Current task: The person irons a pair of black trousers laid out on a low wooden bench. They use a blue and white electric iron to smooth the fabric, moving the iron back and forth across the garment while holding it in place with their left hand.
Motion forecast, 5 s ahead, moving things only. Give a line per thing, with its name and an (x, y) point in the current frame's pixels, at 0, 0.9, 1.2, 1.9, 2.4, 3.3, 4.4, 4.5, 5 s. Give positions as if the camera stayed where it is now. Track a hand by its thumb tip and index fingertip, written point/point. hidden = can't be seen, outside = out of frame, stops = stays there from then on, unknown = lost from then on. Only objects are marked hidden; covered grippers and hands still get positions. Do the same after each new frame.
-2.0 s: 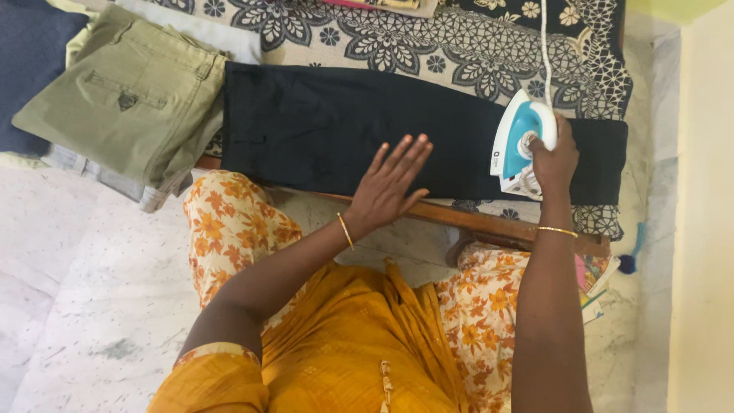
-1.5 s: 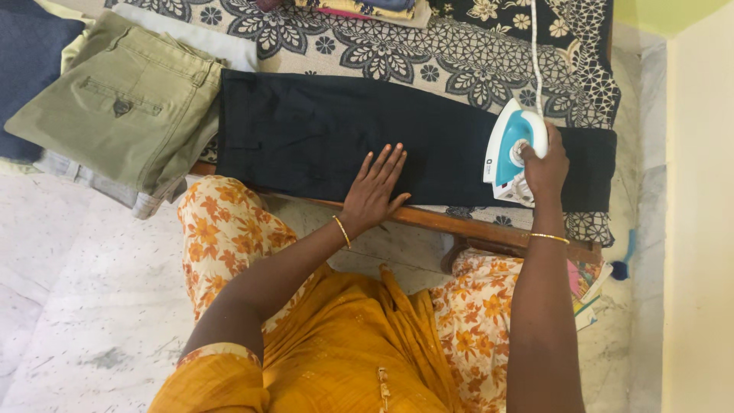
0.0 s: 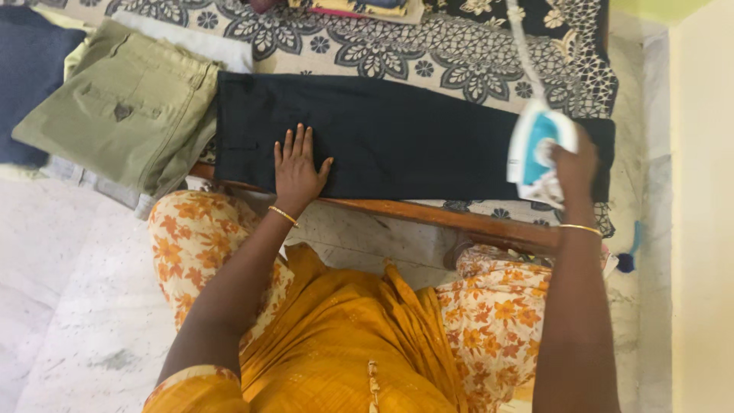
blue and white electric iron: (539, 153) (353, 129) (424, 138) (570, 162) (427, 133) (478, 147) (412, 156) (429, 157) (562, 148)
left hand: (330, 160)/(306, 128) (335, 153)/(305, 126) (335, 157)/(308, 129) (332, 161)/(312, 135) (326, 169)/(308, 137) (327, 163)/(301, 135) (339, 174)/(334, 155) (340, 174)/(335, 156) (338, 173)/(340, 158)
right hand: (552, 149)/(563, 125) (362, 124)/(370, 89) (434, 134)/(446, 102) (581, 155)/(598, 139) (432, 129)/(442, 100) (491, 146)/(501, 117) (425, 161)/(426, 124) (441, 161)/(442, 125) (576, 152)/(585, 124)

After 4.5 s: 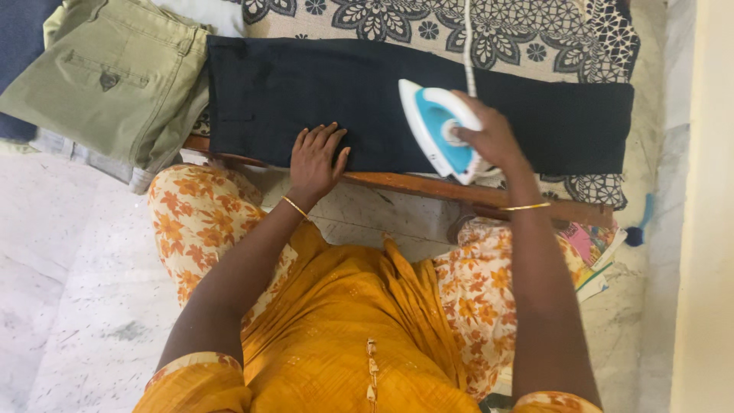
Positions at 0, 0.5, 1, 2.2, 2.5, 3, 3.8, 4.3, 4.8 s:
blue and white electric iron: (442, 130) (590, 119) (498, 116) (532, 113) (489, 114) (419, 130) (536, 117) (468, 122) (574, 139)
left hand: (347, 149)/(341, 129) (345, 147)/(347, 132) (342, 149)/(343, 133) (345, 149)/(346, 136) (344, 148)/(345, 136) (346, 148)/(346, 139) stops
right hand: (455, 134)/(458, 94) (605, 123)/(618, 92) (509, 116)/(523, 81) (541, 113)/(556, 81) (497, 117)/(508, 77) (434, 133)/(436, 89) (545, 115)/(567, 81) (477, 125)/(495, 81) (578, 133)/(609, 102)

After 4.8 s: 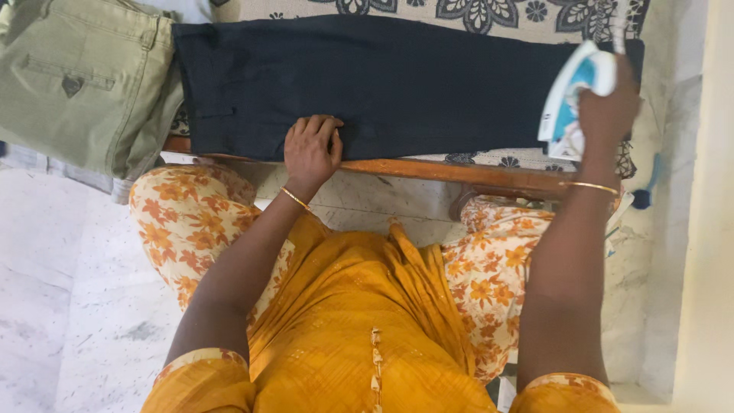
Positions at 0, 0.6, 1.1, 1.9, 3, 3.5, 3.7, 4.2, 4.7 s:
blue and white electric iron: (578, 101) (449, 95) (571, 97) (511, 80) (440, 92) (586, 105) (506, 81) (404, 98) (598, 113)
right hand: (582, 93)/(615, 56) (461, 98)/(467, 49) (582, 86)/(608, 48) (526, 77)/(543, 36) (449, 96)/(453, 45) (601, 96)/(631, 59) (514, 73)/(536, 32) (413, 100)/(411, 48) (617, 111)/(647, 72)

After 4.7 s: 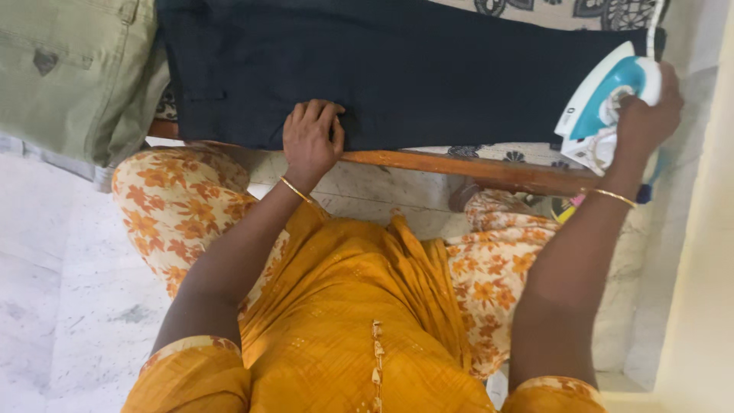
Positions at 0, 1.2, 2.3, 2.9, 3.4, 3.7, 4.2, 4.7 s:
blue and white electric iron: (606, 104) (609, 100) (548, 101) (441, 110) (488, 106) (579, 104) (380, 83) (614, 77)
left hand: (336, 120)/(340, 112) (336, 122)/(340, 113) (330, 126)/(332, 113) (332, 119)/(327, 90) (333, 115)/(315, 78) (338, 117)/(335, 98) (337, 117)/(320, 79) (339, 115)/(339, 107)
right hand: (625, 103)/(659, 63) (626, 104)/(657, 61) (564, 116)/(574, 59) (467, 113)/(438, 74) (526, 97)/(506, 81) (622, 92)/(613, 79) (413, 61)/(402, 53) (651, 76)/(652, 53)

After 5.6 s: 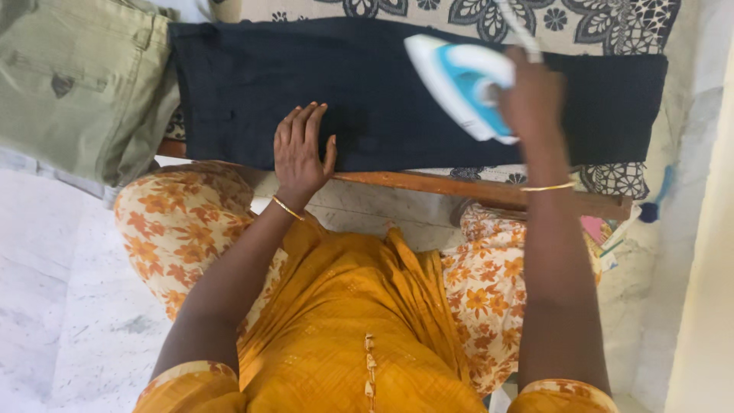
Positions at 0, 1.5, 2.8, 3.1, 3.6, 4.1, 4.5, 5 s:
blue and white electric iron: (467, 89) (610, 104) (571, 102) (421, 104) (458, 93) (604, 92) (600, 86) (600, 86)
left hand: (331, 136)/(321, 105) (328, 132)/(331, 120) stops
right hand: (493, 90)/(509, 60) (616, 95)/(642, 58) (575, 83)/(604, 45) (436, 96)/(450, 44) (455, 88)/(471, 39) (619, 79)/(656, 47) (640, 105)/(627, 109) (622, 111)/(610, 109)

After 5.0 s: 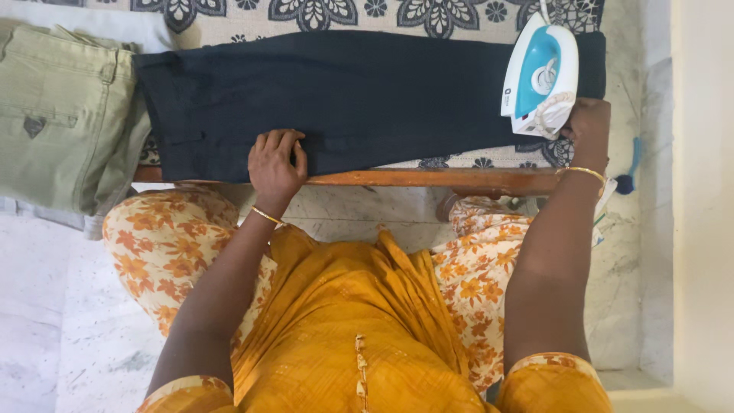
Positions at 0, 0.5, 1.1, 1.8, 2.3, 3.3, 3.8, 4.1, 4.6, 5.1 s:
blue and white electric iron: (539, 77) (539, 77) (539, 77) (527, 82) (527, 75) (568, 64) (521, 102) (463, 117) (473, 69) (418, 129)
left hand: (296, 144)/(299, 136) (300, 145)/(305, 140) (300, 146)/(304, 142) (300, 145)/(304, 141) (303, 145)/(305, 140) (309, 144)/(308, 140) (316, 145)/(313, 142) (313, 150)/(309, 136) (348, 150)/(338, 122) (347, 158)/(336, 125)
right hand: (573, 103)/(562, 103) (571, 97)/(559, 99) (618, 86)/(604, 91) (502, 83)/(572, 35) (541, 75)/(566, 59) (588, 66)/(626, 39) (545, 99)/(568, 70) (493, 118)/(506, 83) (499, 71)/(524, 34) (456, 132)/(462, 88)

